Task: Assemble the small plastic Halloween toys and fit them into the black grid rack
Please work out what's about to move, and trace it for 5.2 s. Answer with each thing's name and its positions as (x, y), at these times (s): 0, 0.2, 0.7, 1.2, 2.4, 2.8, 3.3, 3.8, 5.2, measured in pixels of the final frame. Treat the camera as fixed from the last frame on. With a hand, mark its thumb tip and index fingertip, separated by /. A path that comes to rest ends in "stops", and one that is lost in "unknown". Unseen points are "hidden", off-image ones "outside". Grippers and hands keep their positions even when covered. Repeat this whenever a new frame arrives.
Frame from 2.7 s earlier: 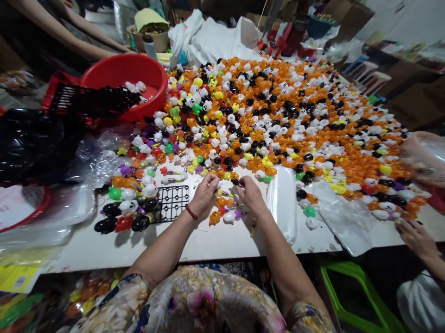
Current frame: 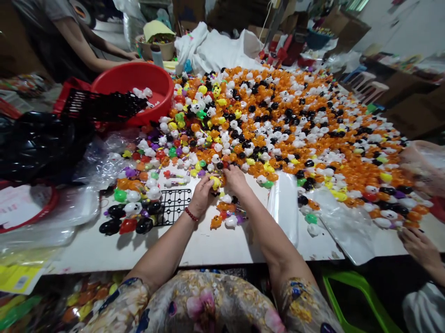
yellow plastic toy: (216, 183) (217, 184) (223, 193) (222, 195) (221, 200) (223, 197) (249, 229) stops
left hand: (215, 179)/(218, 177) (218, 179)/(216, 178) (226, 187)/(224, 190) (227, 186)/(221, 193) (223, 187)/(219, 197) (221, 186)/(221, 195) (219, 186)/(223, 187) (214, 185)/(217, 181) (209, 250)/(203, 252)
right hand: (226, 176)/(221, 174) (230, 176)/(229, 174) (232, 185)/(234, 184) (233, 188)/(236, 190) (226, 198)/(229, 197) (243, 182)/(240, 182) (237, 174)/(235, 170) (251, 195)/(252, 188) (214, 268)/(219, 261)

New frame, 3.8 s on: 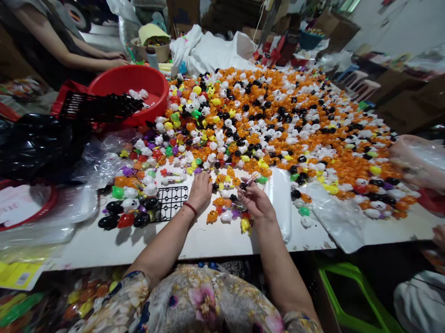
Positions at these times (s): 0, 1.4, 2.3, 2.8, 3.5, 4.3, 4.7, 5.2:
orange pumpkin toy: hidden (200, 251) (200, 220) hidden hidden hidden hidden hidden
round yellow plastic toy: hidden hidden hidden hidden (233, 206) (221, 228) (217, 230) (199, 218)
left hand: (210, 182)/(213, 178) (204, 241)/(199, 244) (197, 215)/(198, 218) (204, 180)/(208, 176) (218, 181)/(218, 181) (215, 220)/(212, 221) unknown
right hand: (245, 189)/(246, 182) (209, 256)/(215, 251) (230, 178)/(226, 176) (232, 170)/(233, 170) (236, 212)/(234, 203) (223, 232)/(219, 225) (218, 234)/(212, 230) (225, 206)/(219, 199)

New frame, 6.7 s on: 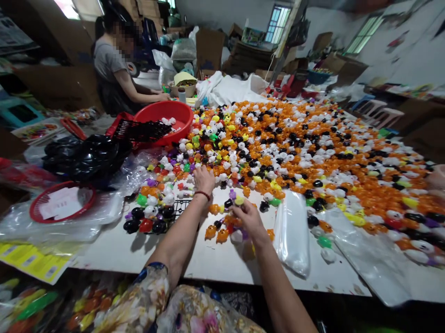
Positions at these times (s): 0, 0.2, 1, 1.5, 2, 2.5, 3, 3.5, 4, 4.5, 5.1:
round yellow plastic toy: (239, 200) (252, 235) (253, 246) (246, 258) (258, 232) (252, 242) (244, 240) (245, 251) (252, 253) (252, 258) (250, 261)
purple plastic toy: (232, 194) (242, 226) (233, 230) (232, 247) (248, 222) hidden hidden hidden hidden hidden hidden
small yellow plastic toy: hidden hidden hidden hidden hidden hidden (240, 226) (241, 238) (242, 238) (238, 242) (236, 251)
white ghost toy: hidden hidden hidden hidden hidden hidden hidden hidden (214, 183) (227, 237) (230, 246)
left hand: (210, 171)/(208, 169) (211, 171)/(210, 170) (225, 224)/(221, 227) (228, 231)/(222, 238) (213, 198)/(214, 201) (215, 193)/(216, 192) (202, 195)/(203, 189) (202, 179)/(203, 175) (218, 184)/(219, 180) (232, 225)/(230, 234) (235, 230)/(228, 244)
right hand: (230, 207)/(231, 206) (239, 234)/(236, 237) (239, 236)/(235, 227) (229, 249)/(225, 242) (254, 232)/(250, 218) (248, 234)/(243, 218) (241, 237)/(243, 214) (244, 249)/(240, 228) (244, 246)/(240, 227) (241, 249)/(237, 236) (238, 254)/(231, 247)

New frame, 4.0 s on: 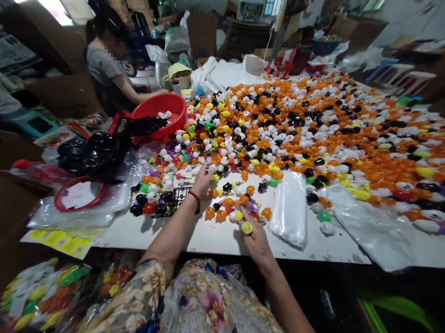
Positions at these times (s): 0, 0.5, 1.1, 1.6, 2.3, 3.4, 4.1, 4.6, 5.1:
round yellow plastic toy: (247, 228) (245, 231) (244, 234) (260, 220) (239, 210) (227, 224) hidden hidden hidden
small yellow plastic toy: (238, 216) (233, 218) (231, 226) hidden hidden hidden hidden hidden hidden
white ghost toy: (211, 168) (223, 214) (226, 223) hidden hidden hidden hidden hidden hidden
white skull toy: hidden hidden hidden hidden hidden hidden hidden (224, 152) (228, 189)
left hand: (215, 169)/(216, 165) (225, 203)/(226, 212) (230, 208)/(225, 221) (220, 189)/(221, 197) (226, 196)/(224, 192) (229, 205)/(227, 218) (226, 191)/(225, 189) (227, 162)/(225, 157) (228, 178)/(225, 188)
right hand: (239, 222)/(235, 206) (235, 223)/(232, 213) (233, 228)/(227, 223) (251, 212)/(247, 204) (241, 214)/(238, 200) (234, 225)/(227, 217) (237, 207)/(233, 190) (243, 215)/(241, 198) (241, 210)/(238, 196)

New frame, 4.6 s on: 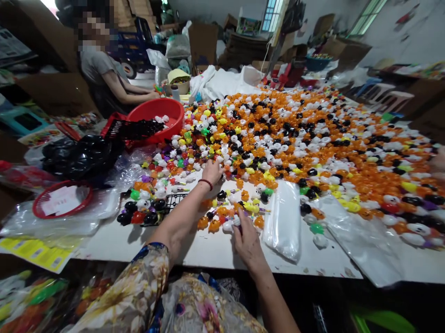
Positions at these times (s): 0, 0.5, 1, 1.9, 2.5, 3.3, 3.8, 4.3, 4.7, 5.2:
white skull toy: (220, 160) (222, 199) (225, 222) hidden hidden hidden hidden hidden hidden hidden
small white plastic toy: hidden hidden hidden hidden (222, 198) (192, 204) (211, 198) (224, 210) (228, 210) (226, 224)
round black plastic toy: hidden hidden hidden hidden hidden hidden (216, 207) (234, 219) (238, 221) (236, 235)
small orange plastic toy: hidden hidden hidden hidden hidden hidden hidden hidden (213, 187) (219, 214)
left hand: (223, 170)/(221, 165) (222, 187)/(219, 197) (221, 206)/(221, 215) (216, 193)/(218, 198) (225, 200)/(223, 194) (190, 198)/(194, 205) (208, 192)/(209, 197) (206, 175)/(208, 170) (213, 185)/(213, 184) (223, 210)/(218, 212)
right hand: (236, 226)/(236, 208) (235, 222)/(232, 206) (232, 229)/(225, 220) (247, 214)/(244, 203) (231, 219)/(233, 201) (218, 177)/(213, 177) (207, 204)/(207, 196) (223, 214)/(222, 205) (228, 216)/(227, 208) (229, 228)/(224, 220)

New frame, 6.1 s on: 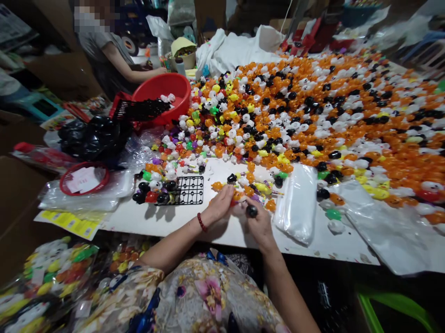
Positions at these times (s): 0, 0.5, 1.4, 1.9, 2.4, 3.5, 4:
round black plastic toy: (252, 211) (243, 210) (247, 214) (245, 219) (249, 216) (269, 201) (248, 197)
small toy with dark stem: hidden hidden (211, 174) (230, 197) (231, 203) hidden hidden
left hand: (232, 187)/(231, 194) (213, 173)/(212, 172) (212, 168)/(212, 163) (232, 191)/(230, 192) (232, 194)/(228, 202) (219, 161)/(224, 157) (220, 158)/(220, 153)
right hand: (243, 204)/(239, 197) (245, 205)/(238, 187) (239, 206)/(237, 194) (239, 210)/(235, 197) (240, 209)/(235, 202) (264, 197)/(266, 181) (245, 203)/(244, 190)

